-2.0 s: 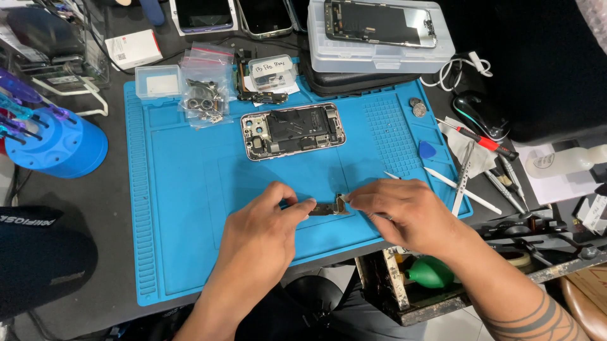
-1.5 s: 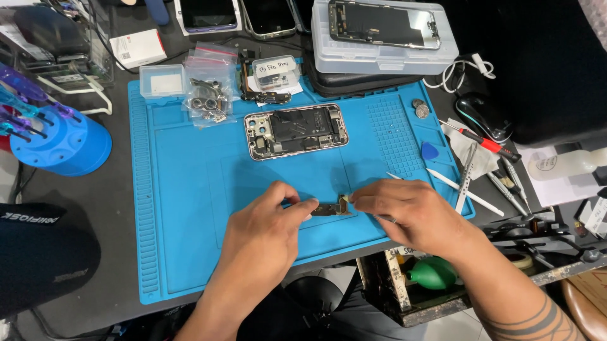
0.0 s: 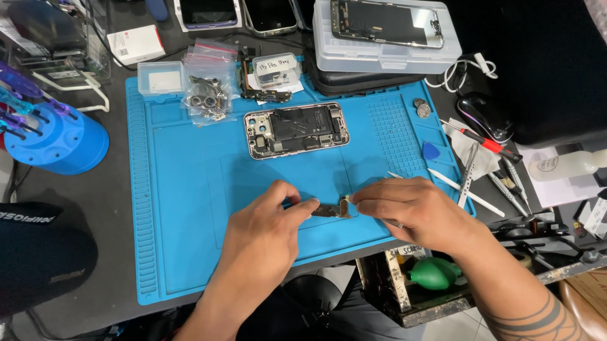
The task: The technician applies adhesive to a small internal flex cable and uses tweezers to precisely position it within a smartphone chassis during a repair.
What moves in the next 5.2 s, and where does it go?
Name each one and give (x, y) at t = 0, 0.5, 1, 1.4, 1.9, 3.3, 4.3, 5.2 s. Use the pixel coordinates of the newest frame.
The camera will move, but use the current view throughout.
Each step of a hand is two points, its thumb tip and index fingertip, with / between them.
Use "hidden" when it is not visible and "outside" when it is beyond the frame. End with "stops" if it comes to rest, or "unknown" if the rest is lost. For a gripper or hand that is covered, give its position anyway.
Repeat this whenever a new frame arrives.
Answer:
small dark L-shaped phone circuit board: (330, 210) (329, 208) (330, 208) (330, 208) (330, 208) (330, 208) (329, 206) (319, 203)
thin metal pick tool with adhesive on its tip: (389, 221) (386, 212) (384, 221) (384, 217) (382, 217) (373, 192) (396, 214) (331, 108)
left hand: (283, 218)/(312, 202) (288, 215)/(312, 203) (287, 215)/(312, 202) (288, 214)/(313, 203) (290, 213)/(313, 201) (291, 213)/(315, 203) (308, 215)/(316, 199) (259, 121)/(267, 118)
right hand: (373, 213)/(358, 211) (368, 211)/(358, 208) (370, 213)/(357, 211) (367, 212)/(356, 210) (364, 212)/(353, 209) (360, 198)/(359, 196) (374, 205)/(361, 201) (312, 120)/(302, 120)

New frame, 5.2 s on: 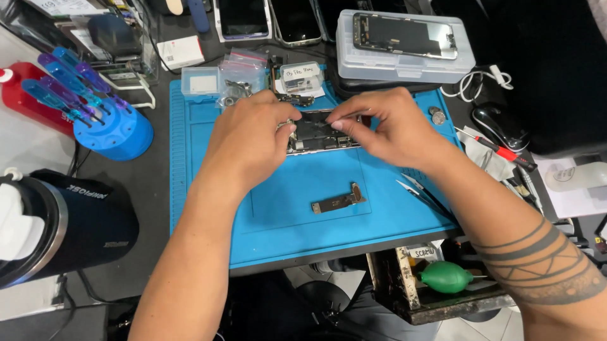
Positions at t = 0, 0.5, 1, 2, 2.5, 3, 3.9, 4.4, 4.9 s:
small dark L-shaped phone circuit board: (339, 202) (339, 202) (339, 202) (339, 202) (347, 205) (351, 208) (359, 212) (358, 200) (352, 198)
thin metal pick tool with adhesive on its tip: (355, 115) (342, 132) (338, 132) (409, 210) (399, 222) (398, 228) (404, 217) (394, 227) (387, 224)
left hand: (288, 125)/(295, 122) (290, 131)/(301, 137) (287, 141)/(302, 144) (306, 219)/(309, 197) (322, 216)/(325, 204) (338, 231)/(309, 210) (341, 199)/(319, 205) (343, 204)/(326, 198) (329, 213)/(329, 195)
right hand: (336, 124)/(327, 124) (322, 138)/(315, 138) (321, 137)/(316, 138) (396, 207)/(387, 209) (382, 211)/(370, 216) (383, 224)/(373, 217) (393, 215)/(384, 213) (382, 221)/(369, 214) (379, 222)/(360, 212)

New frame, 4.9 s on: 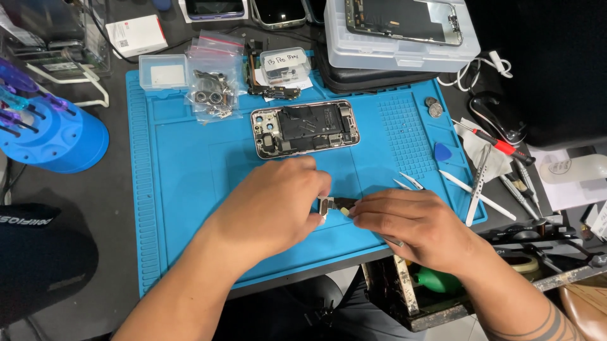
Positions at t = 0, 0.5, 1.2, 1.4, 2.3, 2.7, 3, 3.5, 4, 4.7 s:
thin metal pick tool with adhesive on its tip: (387, 237) (383, 237) (383, 241) (381, 244) (379, 233) (380, 243) (379, 228) (370, 205) (381, 230) (381, 229)
right hand: (379, 236)/(355, 223) (374, 236)/(354, 223) (367, 231)/(353, 223) (368, 229)/(352, 225) (360, 225)/(351, 219) (364, 228)/(350, 223) (356, 221)/(351, 217) (354, 214)/(352, 211) (366, 227)/(353, 220) (357, 222)/(349, 217)

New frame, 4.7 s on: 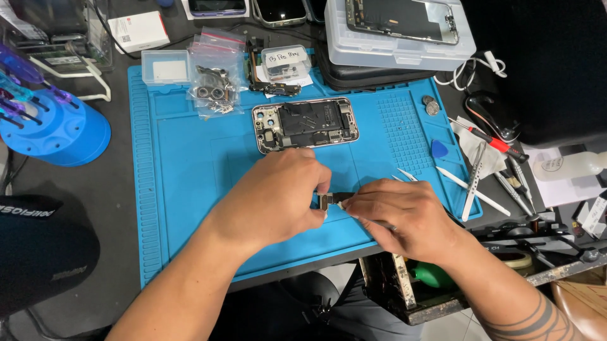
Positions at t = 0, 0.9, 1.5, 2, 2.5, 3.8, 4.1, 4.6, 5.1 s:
thin metal pick tool with adhesive on its tip: (379, 223) (381, 228) (378, 227) (378, 230) (377, 219) (371, 213) (381, 221) (377, 224) (380, 227)

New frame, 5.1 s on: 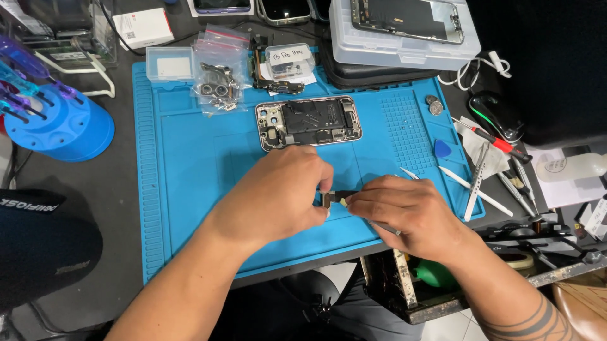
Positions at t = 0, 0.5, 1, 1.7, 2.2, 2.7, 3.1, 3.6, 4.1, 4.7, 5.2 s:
thin metal pick tool with adhesive on its tip: (382, 225) (377, 219) (373, 226) (362, 201) (364, 195) (391, 178) (369, 152) (334, 133) (324, 141) (367, 133) (398, 186)
left hand: (324, 215)/(320, 195) (324, 215)/(319, 195) (325, 214)/(320, 194) (324, 214)/(318, 197) (325, 214)/(320, 195) (323, 219)/(321, 195) (284, 154)/(286, 154) (271, 130)/(279, 129) (269, 132)/(271, 140) (276, 138)/(283, 146) (322, 223)/(319, 193)
right hand: (363, 214)/(351, 209) (357, 211)/(350, 206) (360, 213)/(347, 208) (352, 202)/(344, 201) (354, 196)/(346, 196) (374, 184)/(368, 182) (349, 147)/(340, 145) (325, 135)/(316, 129) (321, 137)/(324, 141) (353, 137)/(350, 139) (397, 193)/(386, 182)

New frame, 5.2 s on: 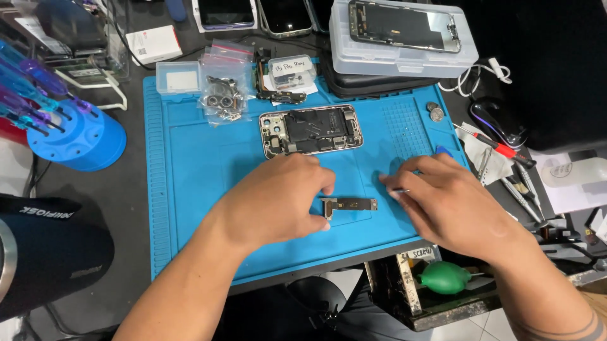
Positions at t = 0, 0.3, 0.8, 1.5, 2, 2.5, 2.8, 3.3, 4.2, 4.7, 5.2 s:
thin metal pick tool with adhesive on its tip: (398, 190) (383, 225) (376, 232) (375, 237) (376, 224) (376, 232) (377, 232) (376, 232) (375, 237) (373, 238) (371, 223)
left hand: (324, 227)/(321, 198) (324, 220)/(322, 201) (324, 221)/(321, 202) (325, 219)/(320, 203) (328, 220)/(321, 203) (327, 220)/(319, 204) (326, 220)/(320, 203) (326, 219)/(320, 202) (326, 219)/(318, 203) (325, 220)/(310, 207) (326, 221)/(312, 207)
right hand: (397, 197)/(387, 186) (368, 224)/(356, 217) (357, 225)/(346, 218) (359, 224)/(344, 220) (351, 220)/(345, 214) (356, 225)/(345, 219) (356, 225)/(345, 219) (355, 225)/(344, 218) (355, 220)/(343, 219) (351, 218)/(341, 218) (347, 219)/(339, 212)

